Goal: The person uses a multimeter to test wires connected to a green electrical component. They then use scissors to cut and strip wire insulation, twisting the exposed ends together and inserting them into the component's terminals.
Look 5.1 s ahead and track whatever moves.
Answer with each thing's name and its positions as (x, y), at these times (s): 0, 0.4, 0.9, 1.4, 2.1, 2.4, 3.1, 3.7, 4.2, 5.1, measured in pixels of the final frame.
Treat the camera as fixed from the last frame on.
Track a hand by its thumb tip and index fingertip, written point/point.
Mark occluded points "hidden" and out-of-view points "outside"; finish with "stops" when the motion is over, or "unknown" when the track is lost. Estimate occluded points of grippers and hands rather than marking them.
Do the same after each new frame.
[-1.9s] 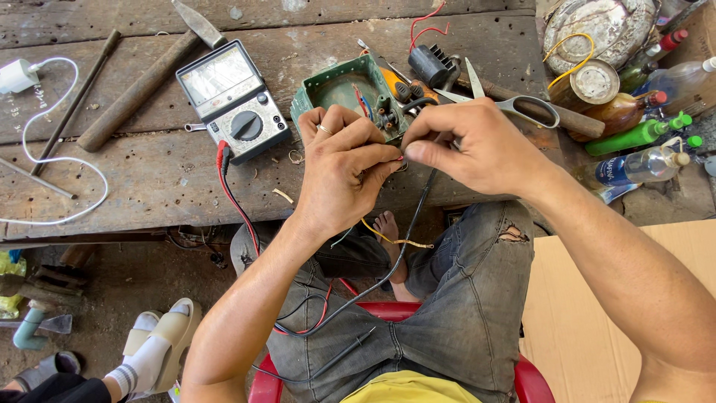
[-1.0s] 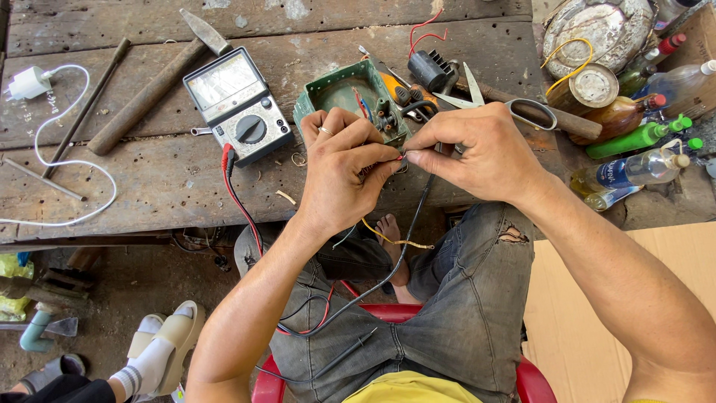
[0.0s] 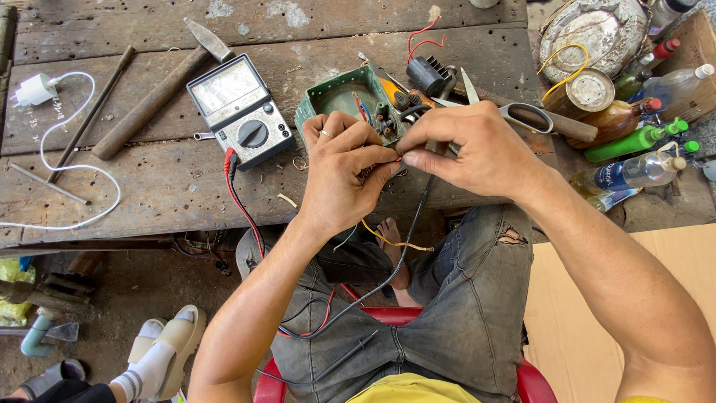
right hand: (406, 149)/(400, 150) (403, 146)/(405, 147) (404, 149)/(416, 158) (405, 156)/(411, 174) (404, 159)/(405, 152) (404, 161)/(403, 156) (402, 161)/(401, 157) (399, 161)/(400, 159) (412, 157)/(406, 159) (405, 164)/(403, 158)

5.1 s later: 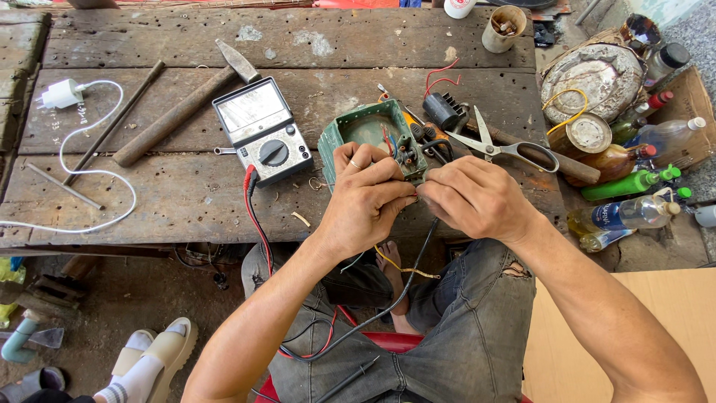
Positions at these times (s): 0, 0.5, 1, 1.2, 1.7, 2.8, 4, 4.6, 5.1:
right hand: (425, 192)/(423, 186) (431, 186)/(430, 196) (422, 191)/(427, 184) (427, 187)/(430, 187) (425, 189)/(425, 199) (423, 193)/(423, 193) (427, 189)/(424, 191) (487, 186)/(508, 148) (507, 194)/(512, 156)

